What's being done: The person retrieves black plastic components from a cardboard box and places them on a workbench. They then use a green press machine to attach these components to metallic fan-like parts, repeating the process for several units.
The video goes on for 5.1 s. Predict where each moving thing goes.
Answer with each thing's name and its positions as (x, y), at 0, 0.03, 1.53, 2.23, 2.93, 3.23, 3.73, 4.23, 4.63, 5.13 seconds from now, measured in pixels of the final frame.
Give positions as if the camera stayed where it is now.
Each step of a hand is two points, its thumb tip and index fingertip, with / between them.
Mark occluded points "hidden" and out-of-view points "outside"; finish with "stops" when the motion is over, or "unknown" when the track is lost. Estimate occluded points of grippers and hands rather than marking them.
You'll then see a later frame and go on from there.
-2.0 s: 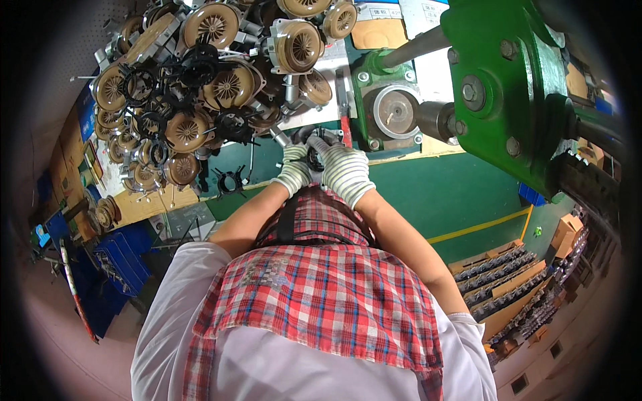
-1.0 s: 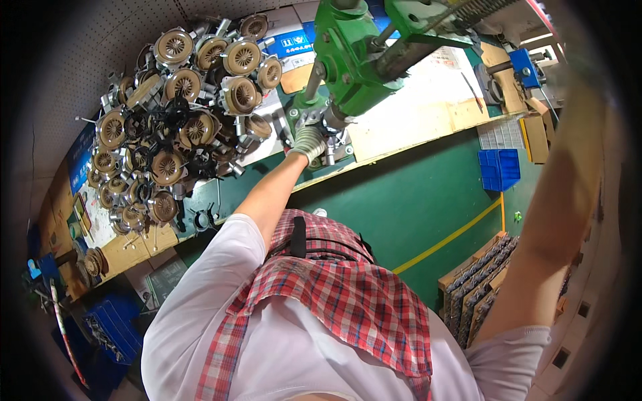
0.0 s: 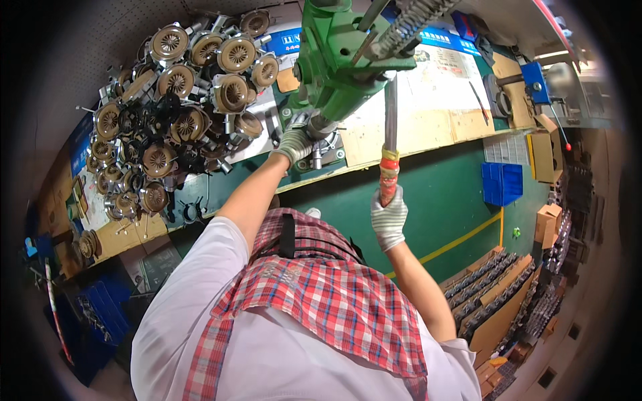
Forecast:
metal pump housing with tan impeller and black ring: (318, 147) (317, 148) (323, 142) (313, 140) (313, 142) (313, 140) (307, 170) (330, 194) (343, 199) (347, 200)
press lever with red taped handle: (389, 170) (388, 172) outside outside stops
left hand: (306, 119)/(317, 113) (303, 119)/(315, 113) (317, 135)/(312, 116) (303, 137)/(302, 122) (303, 138)/(304, 123) (305, 135)/(304, 130) (303, 167)/(314, 157) (319, 201)/(330, 198) (341, 197)/(356, 191) (341, 189)/(368, 202)
right hand: (380, 194)/(390, 189) (377, 189)/(387, 185) outside (372, 84)/(373, 57) (377, 83)/(378, 58) (433, 113)/(424, 95) (366, 195)/(366, 182) (331, 243)/(362, 185) (336, 252)/(365, 205) (426, 251)/(406, 229)

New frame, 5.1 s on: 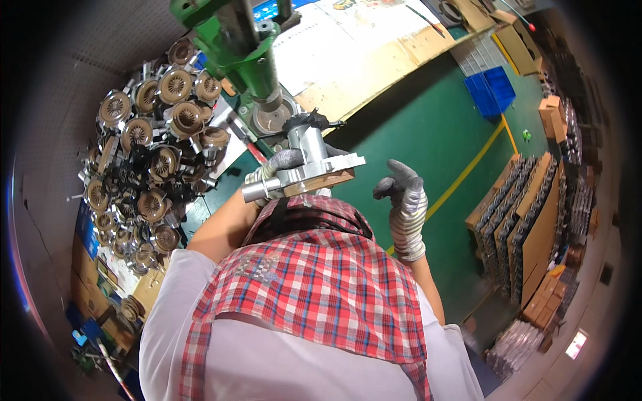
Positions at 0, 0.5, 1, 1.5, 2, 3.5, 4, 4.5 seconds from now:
metal pump housing with tan impeller and black ring: (313, 160) (324, 161) (338, 149) (428, 105) (495, 97) (517, 40) (499, 22) (492, 16)
blue plastic bin: (490, 91) (490, 91) (490, 91) (490, 91) (490, 91) (500, 88) (490, 78) (490, 78)
left hand: (299, 152)/(339, 154) (313, 156)/(349, 163) (339, 160)/(359, 130) (434, 126)/(438, 92) (487, 84)/(476, 105) (521, 40)/(516, 40) (502, 22)/(496, 23) (496, 14)/(486, 16)
right hand: (417, 178)/(390, 165) (419, 191)/(395, 177) (398, 160)/(361, 152) (458, 106)/(425, 97) (507, 105)/(515, 97) (532, 77)/(530, 77) (500, 15)/(496, 14) outside

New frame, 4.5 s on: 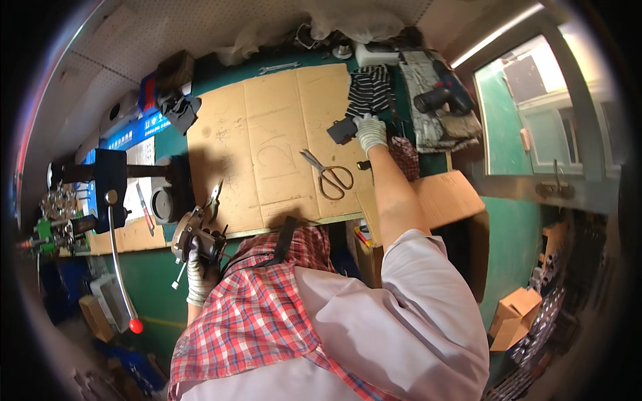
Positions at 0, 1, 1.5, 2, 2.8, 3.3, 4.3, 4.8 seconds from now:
metal pump housing with tan impeller and black ring: (198, 239) (120, 211) (34, 297) (72, 263) (83, 251) (151, 209) (148, 217) (142, 221)
black electronic module with cable: (342, 130) (339, 60) (251, 124) (220, 185) (232, 188) (245, 194) (242, 193) (247, 202)
left hand: (193, 242)/(202, 230) (201, 193)/(207, 182) (194, 174)/(211, 154) (202, 196)/(223, 179) (215, 201)/(226, 179) (245, 216)/(241, 197) (241, 220)/(237, 199) (234, 217)/(239, 199)
right hand: (360, 130)/(357, 119) (359, 72)/(364, 66) (246, 137)/(265, 135) (205, 176)/(244, 185) (210, 185)/(246, 186) (224, 196)/(253, 171) (220, 207)/(238, 187) (222, 207)/(239, 190)

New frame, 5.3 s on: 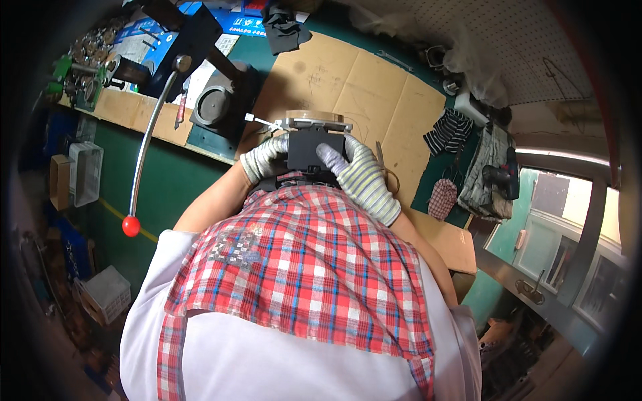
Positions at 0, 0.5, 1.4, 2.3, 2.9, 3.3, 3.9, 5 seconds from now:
metal pump housing with tan impeller and black ring: (314, 121) (308, 113) (235, 165) (75, 236) (156, 57) (126, 63) hidden hidden
black electronic module with cable: (316, 151) (317, 136) (382, 138) (382, 138) hidden hidden hidden hidden
left hand: (301, 146)/(317, 137) (297, 149)/(308, 134) (268, 138)/(298, 141) (134, 274)/(144, 268) (128, 249)/(130, 251) (104, 204)/(107, 207) (70, 161)/(72, 160) (77, 93)/(75, 90)
right hand: (320, 148)/(327, 141) (323, 132)/(328, 134) (313, 158)/(312, 149) (141, 177)/(139, 178) (211, 42)/(211, 43) (97, 116)/(99, 117) (73, 110)/(77, 107) (74, 117)/(77, 116)

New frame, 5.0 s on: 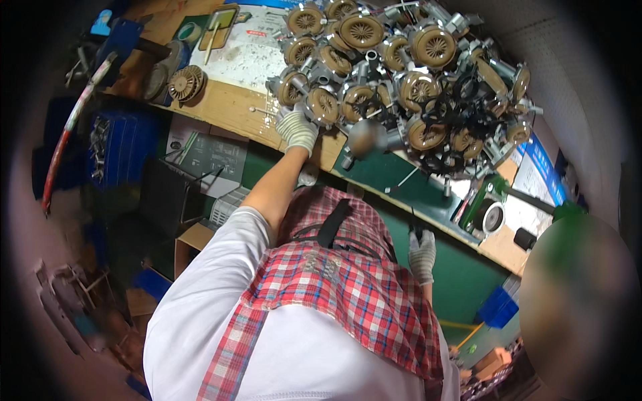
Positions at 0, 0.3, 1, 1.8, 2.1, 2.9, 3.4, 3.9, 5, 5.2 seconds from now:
metal pump housing with tan impeller: (320, 105) (304, 130) (439, 213) (432, 199) (439, 205) (441, 206) (440, 205) (460, 223) (480, 225) (481, 223)
black plastic ring with prongs: (416, 227) (389, 208) (461, 255) (463, 221) (450, 219) (448, 217) (446, 215) (477, 232) hidden hidden
left hand: (315, 123)/(300, 106) (306, 148)/(288, 135) (439, 197)/(431, 212) (412, 197)/(420, 181) (414, 211)/(421, 193) (411, 213)/(412, 182) (399, 216)/(412, 190) (437, 217)/(431, 195) (480, 209)/(482, 204) (478, 211)/(483, 206)
right hand: (413, 231)/(419, 231) (384, 215)/(390, 215) (451, 250)/(450, 247) (435, 213)/(441, 205) (430, 212)/(435, 204) (416, 217)/(429, 199) (417, 215)/(429, 198) (444, 229)/(467, 212) (503, 345)/(508, 341) (506, 340)/(513, 332)

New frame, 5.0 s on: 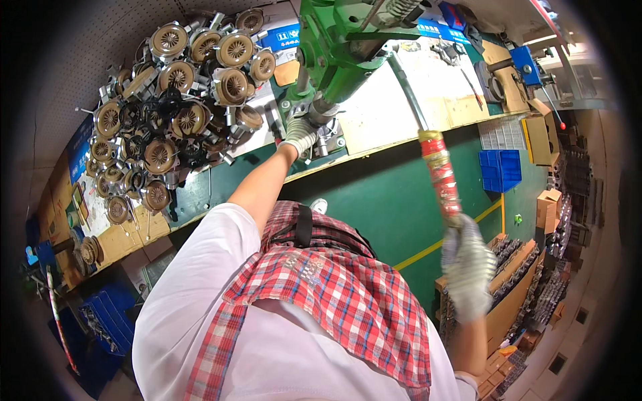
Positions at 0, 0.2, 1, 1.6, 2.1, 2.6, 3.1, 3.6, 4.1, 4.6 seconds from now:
metal pump housing with tan impeller: (322, 136) (318, 134) (319, 136) (312, 130) (290, 159) (257, 181) (254, 179) (300, 171) (428, 87) (431, 76)
black plastic ring with prongs: hidden hidden hidden hidden (289, 149) (264, 186) (259, 185) (297, 191) (429, 82) hidden
press lever with red taped handle: (437, 165) (438, 159) (411, 164) (415, 162) outside outside outside (482, 5) (482, 5) hidden
left hand: (314, 124)/(315, 118) (314, 127)/(316, 119) (301, 114)/(312, 110) (299, 128)/(305, 125) (280, 141)/(290, 141) (259, 174)/(261, 168) (262, 197)/(257, 167) (279, 199)/(275, 167) (243, 269)/(232, 260) (269, 308)/(259, 303)
right hand: (454, 227)/(460, 214) (448, 217)/(454, 195) (405, 204)/(418, 183) (415, 205)/(430, 185) (486, 67)/(488, 61) (446, 128)/(444, 116) (260, 195)/(261, 161) (305, 190)/(307, 164) (431, 81)/(436, 72) (359, 198)/(356, 191)

